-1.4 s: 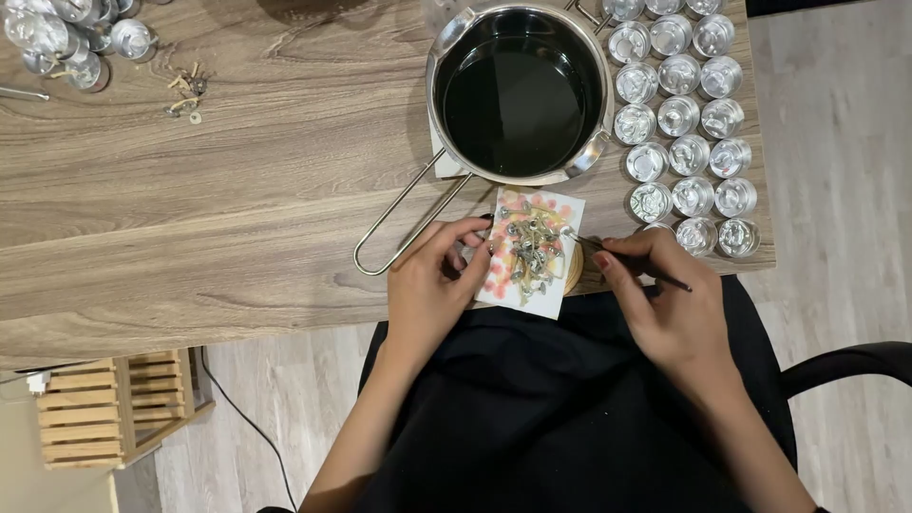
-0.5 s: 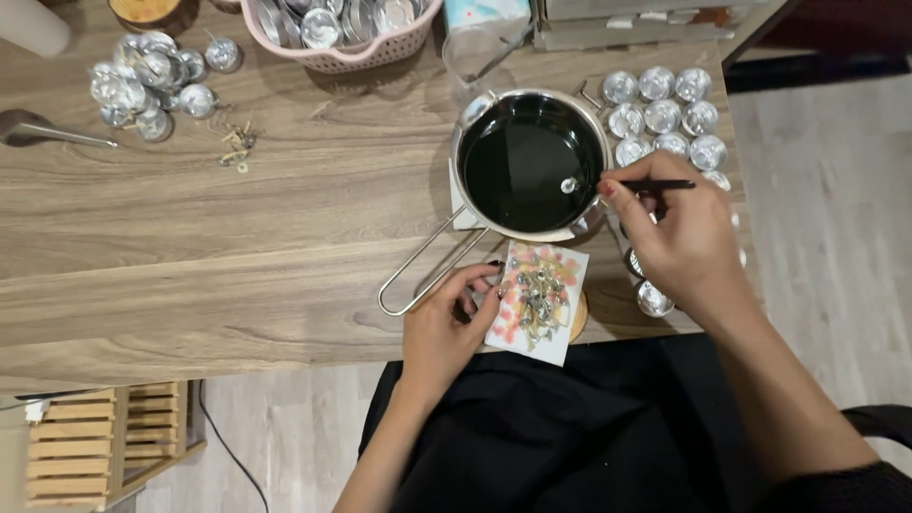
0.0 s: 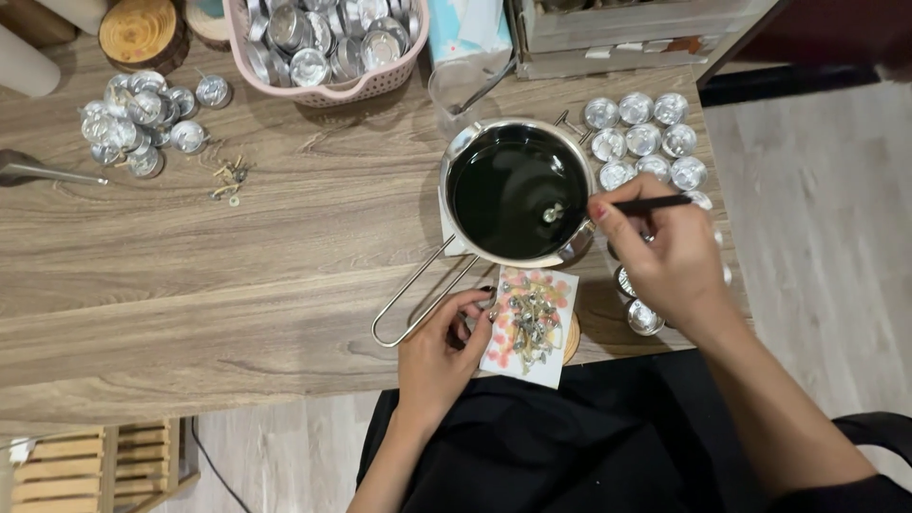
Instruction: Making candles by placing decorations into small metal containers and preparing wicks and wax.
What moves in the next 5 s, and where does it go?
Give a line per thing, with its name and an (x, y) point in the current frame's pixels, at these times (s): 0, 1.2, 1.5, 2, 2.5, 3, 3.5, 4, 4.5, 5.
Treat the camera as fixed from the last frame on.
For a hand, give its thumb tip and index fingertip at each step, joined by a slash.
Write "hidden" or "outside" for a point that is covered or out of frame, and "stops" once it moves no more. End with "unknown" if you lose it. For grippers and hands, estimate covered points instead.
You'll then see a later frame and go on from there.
black tweezers: (638, 205) (701, 103) (734, 116) (611, 298) (600, 290) (643, 297) (617, 310) (627, 312) (642, 292) (637, 212)
wick with metal tab: (553, 214) (643, 101) (626, 109) stops
wick with metal tab: hidden hidden hidden hidden (534, 283) (555, 284) (555, 293) (555, 294) (559, 301) (556, 198)
right hand: (597, 211)/(599, 213) (676, 100)/(681, 110) (702, 112)/(709, 115) (588, 303)/(587, 289) (578, 291)/(580, 288) (617, 292)/(620, 291) (589, 312)/(593, 302) (599, 311)/(601, 301) (622, 295)/(617, 295) (604, 209)/(610, 205)

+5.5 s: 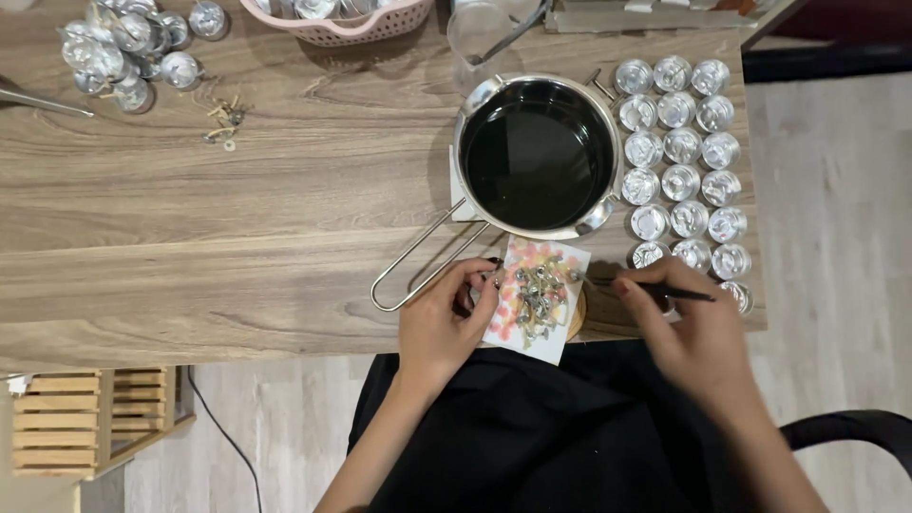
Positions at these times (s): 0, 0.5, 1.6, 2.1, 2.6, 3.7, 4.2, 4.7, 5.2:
black tweezers: (653, 288) (655, 293) (741, 290) (656, 158) (712, 156) (797, 87) (775, 235) (629, 299) (622, 296)
wick with metal tab: (576, 276) (582, 272) (655, 263) (580, 160) (596, 140) (709, 63) stops
right hand: (624, 291)/(626, 282) (625, 292)/(627, 281) (689, 274)/(692, 268) (618, 160)/(620, 153) (672, 155)/(671, 150) (769, 78)/(770, 79) (725, 234)/(731, 215) (616, 303)/(611, 282) (604, 307)/(595, 286)

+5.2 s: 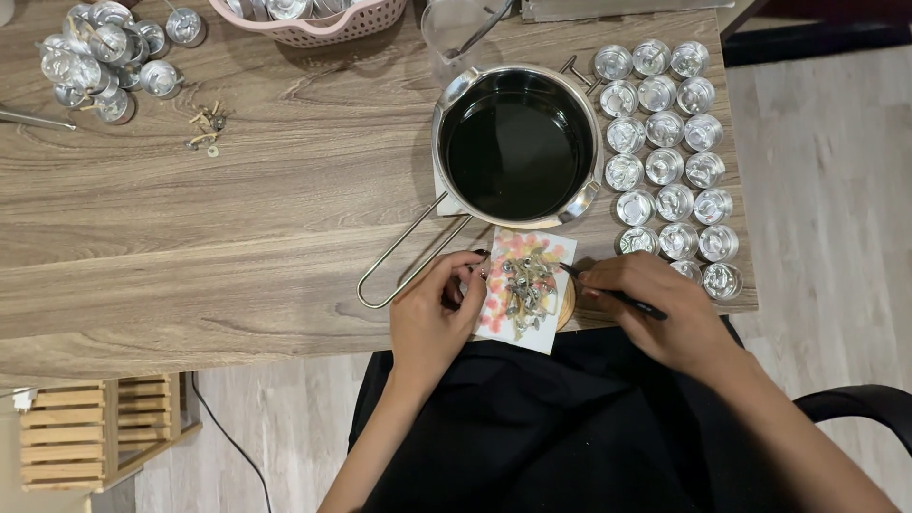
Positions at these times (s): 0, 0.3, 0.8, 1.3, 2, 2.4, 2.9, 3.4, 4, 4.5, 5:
black tweezers: (613, 291) (662, 263) (648, 92) (659, 99) (744, 53) (716, 70) (734, 86) (617, 254) (601, 236) (627, 233) (637, 266)
wick with metal tab: (549, 261) (556, 252) (555, 149) (555, 148) (632, 91) (619, 98) stops
right hand: (596, 303)/(586, 282) (633, 279)/(628, 260) (606, 106)/(613, 118) (639, 98)/(631, 111) (719, 48)/(709, 58) (692, 64)/(686, 76) (713, 82)/(709, 91) (599, 260)/(594, 256) (576, 242)/(577, 248) (602, 236)/(597, 241) (615, 267)/(613, 259)

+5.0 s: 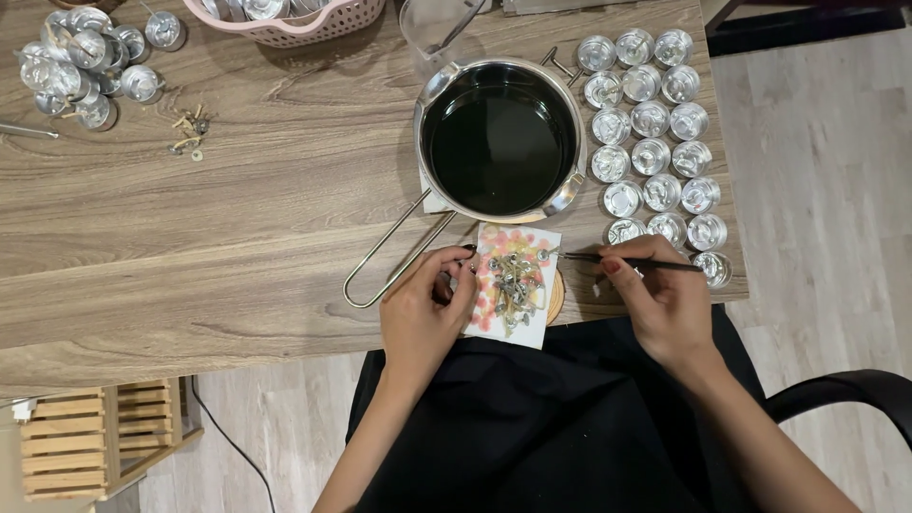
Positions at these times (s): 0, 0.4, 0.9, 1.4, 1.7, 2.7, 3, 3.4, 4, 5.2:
black tweezers: (633, 262) (692, 168) (646, 136) (752, 82) (795, 57) (753, 90) (750, 82) (744, 86) (742, 66) (808, 121)
wick with metal tab: (546, 254) (555, 153) (536, 146) (623, 86) (660, 73) (656, 82) (655, 83) (656, 85) (658, 82) (650, 75)
right hand: (610, 264)/(608, 255) (638, 170)/(641, 169) (604, 139)/(603, 135) (710, 79)/(709, 82) (763, 49)/(762, 58) (729, 85)/(734, 84) (724, 76)/(727, 81) (718, 81)/(720, 86) (713, 67)/(720, 68) (784, 131)/(770, 130)

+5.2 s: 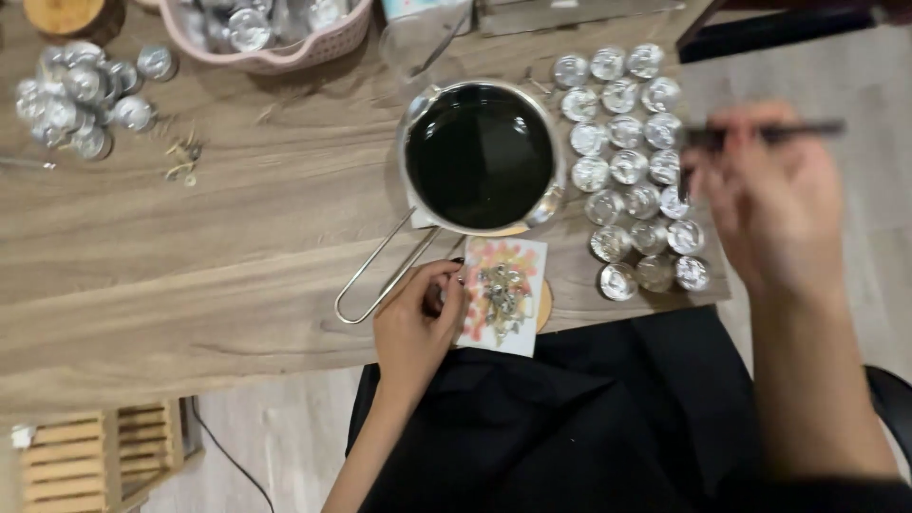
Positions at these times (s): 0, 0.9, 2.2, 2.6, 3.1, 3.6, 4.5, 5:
black tweezers: (762, 134) (556, 274) (609, 139) (776, 68) (742, 77) (735, 86) (531, 271) (592, 246)
wick with metal tab: hidden (501, 273) (515, 172) (647, 96) (656, 94) (654, 94) (643, 94) (643, 94)
right hand: (741, 144)/(729, 144) (533, 283)/(535, 269) (577, 155)/(574, 147) (739, 78)/(748, 70) (719, 82)/(720, 80) (714, 93)/(717, 87) (513, 283)/(513, 267) (574, 254)/(569, 246)

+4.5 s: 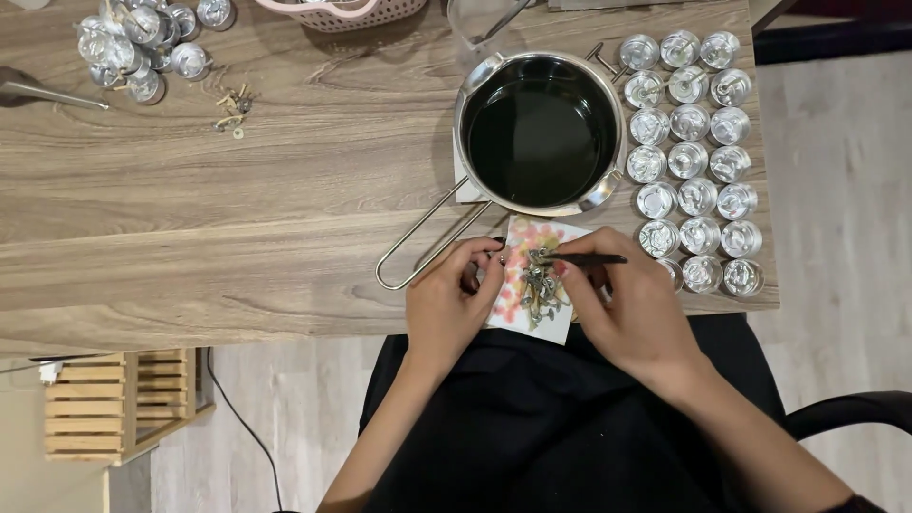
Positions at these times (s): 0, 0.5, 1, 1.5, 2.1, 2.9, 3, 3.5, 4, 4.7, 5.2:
black tweezers: (584, 259) (658, 239) (676, 100) (702, 87) (754, 85) (825, 123) (741, 188) (609, 263) (602, 304) (707, 237) (654, 126)
wick with metal tab: (539, 256) (545, 258) (592, 130) (592, 125) (665, 113) (650, 118) (650, 118) (650, 118) (650, 118) (650, 118) hidden
wick with metal tab: hidden hidden hidden hidden hidden hidden hidden hidden (546, 288) (581, 239) (578, 138)
right hand: (564, 269)/(565, 253) (637, 246)/(631, 237) (647, 111)/(653, 112) (657, 105)/(655, 105) (727, 92)/(732, 97) (771, 134)/(772, 142) (707, 206)/(707, 192) (591, 275)/(584, 257) (593, 316)/(583, 296) (675, 245)/(675, 229) (627, 137)/(628, 123)

